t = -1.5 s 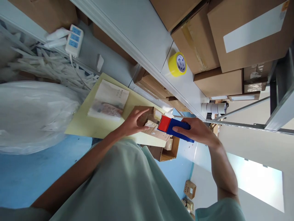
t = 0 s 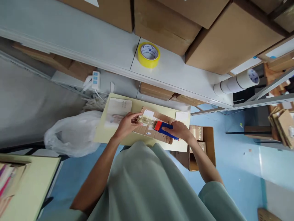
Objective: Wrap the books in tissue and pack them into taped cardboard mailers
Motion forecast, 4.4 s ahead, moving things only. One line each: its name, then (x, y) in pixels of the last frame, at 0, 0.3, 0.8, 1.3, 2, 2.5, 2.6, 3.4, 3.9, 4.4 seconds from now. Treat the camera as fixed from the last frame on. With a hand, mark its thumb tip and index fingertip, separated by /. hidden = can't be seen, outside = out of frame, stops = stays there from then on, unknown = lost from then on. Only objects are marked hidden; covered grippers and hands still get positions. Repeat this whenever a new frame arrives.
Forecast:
small cardboard mailer box: (154, 125) (157, 126) (162, 128) (159, 128) (156, 128) (158, 126) (158, 126) (158, 127) (156, 128) (156, 128)
orange and blue tape dispenser: (164, 129) (163, 130) (164, 132) (191, 142) (184, 140) (182, 137) (184, 137) (179, 134) (188, 112) (178, 71)
left hand: (144, 122)/(143, 114) (141, 116)/(137, 115) (143, 117)/(142, 119) (138, 116)/(136, 118) (137, 120)/(136, 120) (140, 119)/(139, 120) (140, 119)/(138, 120) (141, 120)/(140, 121) (155, 105)/(153, 102) (169, 88)/(172, 80)
right hand: (163, 128)/(170, 131) (163, 128)/(168, 127) (164, 131)/(166, 130) (189, 143)/(198, 149) (184, 140)/(188, 142) (182, 137)/(186, 138) (184, 138)/(187, 138) (176, 134)/(179, 135) (189, 117)/(192, 116) (179, 78)/(181, 72)

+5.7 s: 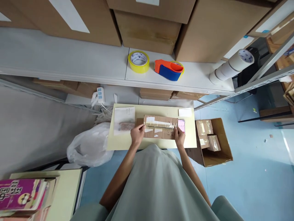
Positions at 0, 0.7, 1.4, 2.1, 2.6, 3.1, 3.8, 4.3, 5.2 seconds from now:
small cardboard mailer box: (159, 128) (156, 126) (158, 119) (160, 119) (160, 117) (158, 121) (159, 122) (158, 123) (157, 123)
left hand: (145, 126)/(146, 126) (139, 136)/(140, 134) (139, 124)/(136, 117) (157, 124)/(159, 120) (157, 122)/(156, 117) (149, 134)/(148, 129) (144, 129)/(146, 126) (142, 128)/(144, 128) unknown
right hand: (177, 126)/(174, 131) (174, 136)/(172, 137) (177, 124)/(177, 121) (168, 123)/(165, 122) (169, 120)/(166, 112) (171, 112)/(166, 108) (180, 120)/(178, 119) (174, 127)/(175, 125) (172, 135)/(175, 133)

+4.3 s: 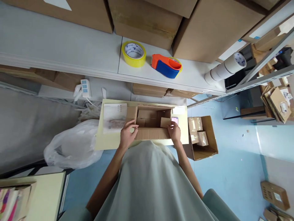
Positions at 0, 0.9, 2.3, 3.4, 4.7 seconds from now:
tissue-wrapped book: (114, 118) hidden (160, 120) (159, 119) (152, 116)
right hand: (168, 126)/(169, 123) (167, 134)/(169, 132) (170, 132)/(168, 130) (171, 112)/(167, 107) (171, 109)/(169, 103)

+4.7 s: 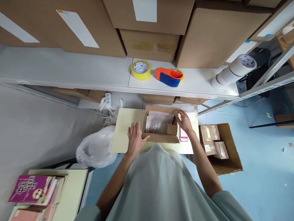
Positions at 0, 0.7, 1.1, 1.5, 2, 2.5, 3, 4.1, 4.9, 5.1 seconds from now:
small cardboard mailer box: (161, 125) (161, 123) (161, 126) (160, 131) (160, 130) stops
orange and blue tape dispenser: (170, 77) (170, 77) (170, 77) (170, 77) (170, 77) (168, 77) (163, 89) (147, 143) (151, 136) (148, 132)
left hand: (148, 135)/(140, 121) (149, 125)/(146, 117) (148, 129)/(147, 120) (147, 132)/(146, 125) (147, 132)/(148, 128) (146, 111)/(150, 110) (129, 123)/(134, 124) (121, 138)/(127, 139) (134, 131)/(140, 134) (137, 127)/(142, 131)
right hand: (177, 116)/(175, 110) (174, 125)/(174, 124) (175, 129)/(174, 124) (174, 131)/(174, 128) (174, 131)/(174, 128) (166, 86)/(169, 78) (158, 95)/(164, 87) (140, 149)/(150, 139) (140, 136)/(155, 139) (138, 132)/(152, 135)

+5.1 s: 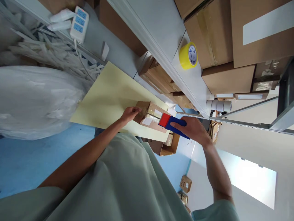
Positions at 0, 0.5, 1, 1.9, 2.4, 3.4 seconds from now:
orange and blue tape dispenser: (173, 124) (169, 121) (169, 122) (161, 123) (159, 121) (167, 126)
left hand: (144, 109)/(140, 113) (141, 110)/(138, 106) (149, 118)/(152, 110) (145, 117)/(145, 106) (148, 111)/(144, 110) (144, 110)/(140, 108)
right hand: (170, 122)/(182, 130) (167, 118)/(177, 125) (167, 120)/(177, 125) (165, 123)/(168, 123) (165, 122)/(166, 122) (173, 127)/(173, 126)

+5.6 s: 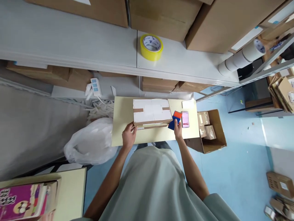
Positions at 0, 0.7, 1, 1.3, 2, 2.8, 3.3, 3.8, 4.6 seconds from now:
small cardboard mailer box: (152, 113) (155, 116) (156, 116) (156, 117) (153, 118) (154, 118) (156, 116) (160, 120) (161, 121)
orange and blue tape dispenser: (175, 120) (184, 133) (182, 135) (180, 134) (174, 128) (173, 126) (172, 129) (165, 136) (174, 116)
left hand: (136, 127)/(136, 122) (157, 119)/(156, 111) (168, 116)/(167, 112) (167, 117)/(167, 111) (167, 117)/(167, 111) (168, 117)/(167, 112) (173, 110)/(169, 105) (175, 122)/(172, 118) (172, 121)/(167, 114)
right hand: (176, 119)/(173, 123) (184, 135)/(185, 134) (181, 139)/(184, 133) (178, 139)/(180, 133) (172, 133)/(175, 127) (170, 131)/(173, 126) (169, 133)/(171, 130) (167, 138)/(164, 138) (174, 119)/(173, 116)

